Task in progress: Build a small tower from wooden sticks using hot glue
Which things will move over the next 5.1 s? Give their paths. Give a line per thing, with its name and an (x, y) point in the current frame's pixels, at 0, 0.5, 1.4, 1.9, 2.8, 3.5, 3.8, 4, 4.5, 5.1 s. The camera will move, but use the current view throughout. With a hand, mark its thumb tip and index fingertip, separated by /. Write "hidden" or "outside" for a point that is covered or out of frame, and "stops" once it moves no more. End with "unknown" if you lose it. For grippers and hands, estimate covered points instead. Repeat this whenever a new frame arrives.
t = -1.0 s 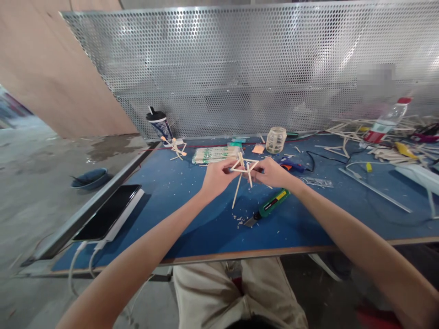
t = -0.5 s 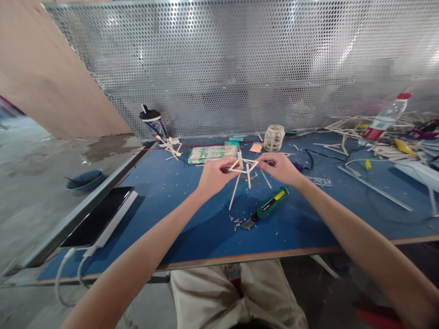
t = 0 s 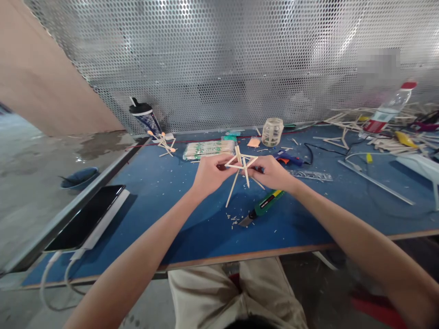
glued wooden stick frame: (241, 164) (242, 163) (242, 164) (243, 163) (243, 165) (246, 166) (249, 164) (252, 161) (250, 164) (252, 161)
left hand: (240, 166)/(240, 163) (240, 167)/(240, 162) (240, 167)/(239, 162) (238, 168)/(237, 156) (240, 170)/(233, 156) (241, 170)/(234, 159) (241, 170)/(235, 160) (237, 166)/(232, 162) (239, 170)/(236, 166) (234, 166)/(234, 162)
right hand: (245, 172)/(241, 174) (245, 171)/(242, 175) (245, 171)/(241, 174) (245, 172)/(241, 175) (242, 164)/(238, 162) (243, 164)/(240, 162) (244, 162)/(242, 160) (246, 159)/(245, 157) (244, 163)/(243, 162) (246, 161)/(246, 162)

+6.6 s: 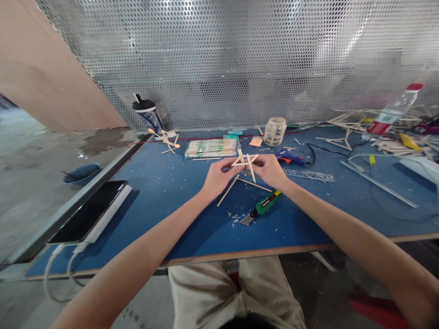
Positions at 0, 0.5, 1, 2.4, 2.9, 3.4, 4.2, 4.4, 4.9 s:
glued wooden stick frame: (245, 163) (233, 158) (218, 149) (215, 149) (221, 151) stops
blue hot glue gun: (292, 158) (281, 156) (282, 150) (265, 157) stops
left hand: (243, 167)/(244, 160) (234, 161)/(234, 160) (225, 155)/(225, 158) (224, 153)/(223, 158) (231, 157)/(228, 158) stops
right hand: (244, 166)/(242, 167) (276, 152)/(277, 149) (284, 158)/(290, 159) (255, 165)/(258, 166) (257, 164)/(264, 168) (258, 165)/(265, 168) (260, 167)/(268, 170) stops

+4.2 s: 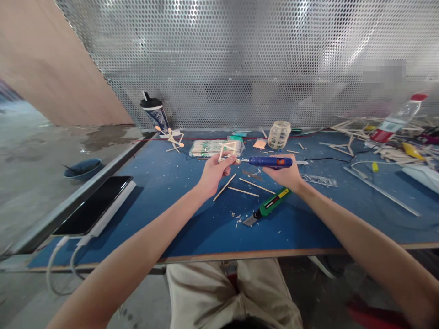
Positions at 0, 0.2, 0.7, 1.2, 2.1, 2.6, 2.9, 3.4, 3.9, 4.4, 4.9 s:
blue hot glue gun: (270, 162) (270, 162) (270, 162) (270, 162) (269, 163) (270, 163) (271, 162) (272, 161) (272, 161) (299, 150) (287, 149)
left hand: (236, 158)/(234, 156) (236, 157)/(234, 156) (236, 157)/(233, 156) (236, 157)/(233, 155) (236, 156)/(231, 154) (236, 157)/(232, 154) (236, 157)/(233, 154) (236, 156)/(232, 154) (236, 157)/(232, 154) (227, 153)/(222, 140) (222, 149)/(217, 137)
right hand: (264, 169)/(273, 172) (264, 169)/(273, 172) (264, 169)/(273, 172) (264, 169)/(272, 173) (264, 170)/(273, 173) (264, 170)/(272, 173) (264, 169)/(273, 173) (265, 168)/(273, 172) (265, 168)/(273, 172) (284, 158)/(283, 159) (282, 157)/(286, 154)

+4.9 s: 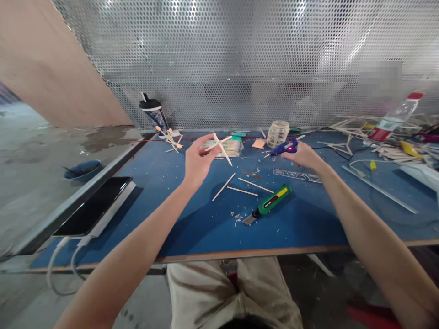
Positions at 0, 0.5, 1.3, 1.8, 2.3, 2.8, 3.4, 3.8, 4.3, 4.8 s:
glued wooden stick frame: (219, 145) (220, 145) (218, 142) (217, 141) (210, 138) (210, 139) (225, 146) (234, 151) (220, 141) (199, 132)
blue hot glue gun: (284, 148) (283, 162) stops
loose metal cutter blade: (251, 174) (251, 174) (251, 174) (251, 175) (262, 175) (258, 176) (254, 168) (237, 165) (265, 158) (265, 166)
left hand: (220, 149)/(216, 137) (221, 149)/(216, 138) (220, 147)/(214, 137) (218, 146)/(212, 135) (212, 143)/(207, 136) (211, 144)/(206, 136) (222, 150)/(218, 143) (230, 154)/(228, 147) (216, 145)/(213, 139) (201, 138)/(198, 135)
right hand: (281, 157)/(284, 153) (283, 147)/(283, 147) (263, 189)/(269, 191) (258, 181)/(260, 180) (271, 180)/(276, 181) (263, 183)/(269, 182) (263, 167)/(262, 169) (250, 167)/(246, 171) (274, 155)/(273, 157) (272, 161)/(274, 161)

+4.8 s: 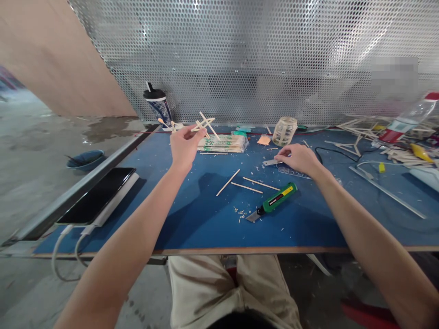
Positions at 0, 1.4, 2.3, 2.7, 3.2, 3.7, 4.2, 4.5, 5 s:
glued wooden stick frame: (205, 124) (227, 138) (217, 133) (215, 133) (211, 130) (211, 130) (213, 132) (216, 133) (216, 133)
long wooden stick: (228, 183) (228, 183) (228, 183) (227, 184) (231, 182) (250, 162) (224, 185) stops
long wooden stick: (261, 184) (261, 184) (261, 184) (261, 184) (261, 184) (261, 184) (261, 184) (261, 187) (265, 160)
short wooden stick: (247, 188) (246, 194) (246, 173) (225, 189) (232, 180) (254, 163) (252, 175) (261, 185) (261, 160)
left hand: (207, 131)/(204, 128) (227, 141)/(227, 139) (217, 137)/(216, 137) (216, 137)/(214, 136) (213, 134)/(212, 134) (212, 135)/(211, 136) (214, 136)/(212, 136) (217, 137)/(216, 137) (218, 137)/(216, 138)
right hand: (277, 158)/(279, 158) (258, 196)/(260, 198) (250, 175)/(249, 177) (234, 180)/(232, 184) (240, 185)/(237, 187) (252, 168)/(253, 169) (256, 178)/(253, 180) (269, 187)/(271, 192) (264, 162)/(257, 159)

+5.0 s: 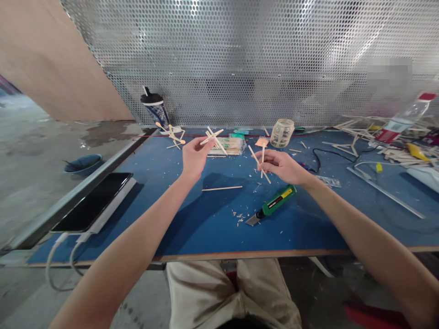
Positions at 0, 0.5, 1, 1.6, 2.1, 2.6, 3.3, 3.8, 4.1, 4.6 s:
glued wooden stick frame: (214, 137) (214, 138) (214, 138) (222, 145) (222, 141) (222, 142) (225, 145) stops
long wooden stick: (263, 163) (257, 170) (260, 172) (256, 178) stops
short wooden stick: (259, 163) (255, 168) (260, 153) (264, 160) (249, 157) (243, 163) stops
left hand: (215, 141)/(214, 142) (216, 141)/(214, 142) (216, 141)/(214, 142) (225, 147)/(225, 142) (228, 146)/(227, 146) (226, 147)/(225, 145) stops
right hand: (262, 165)/(255, 162) (255, 170)/(254, 170) (263, 158)/(263, 160) (267, 157)/(259, 154) (254, 167)/(250, 174) (255, 170)/(251, 174) (253, 171)/(250, 177) (254, 170)/(250, 178) (254, 170)/(251, 177) (251, 171)/(247, 175)

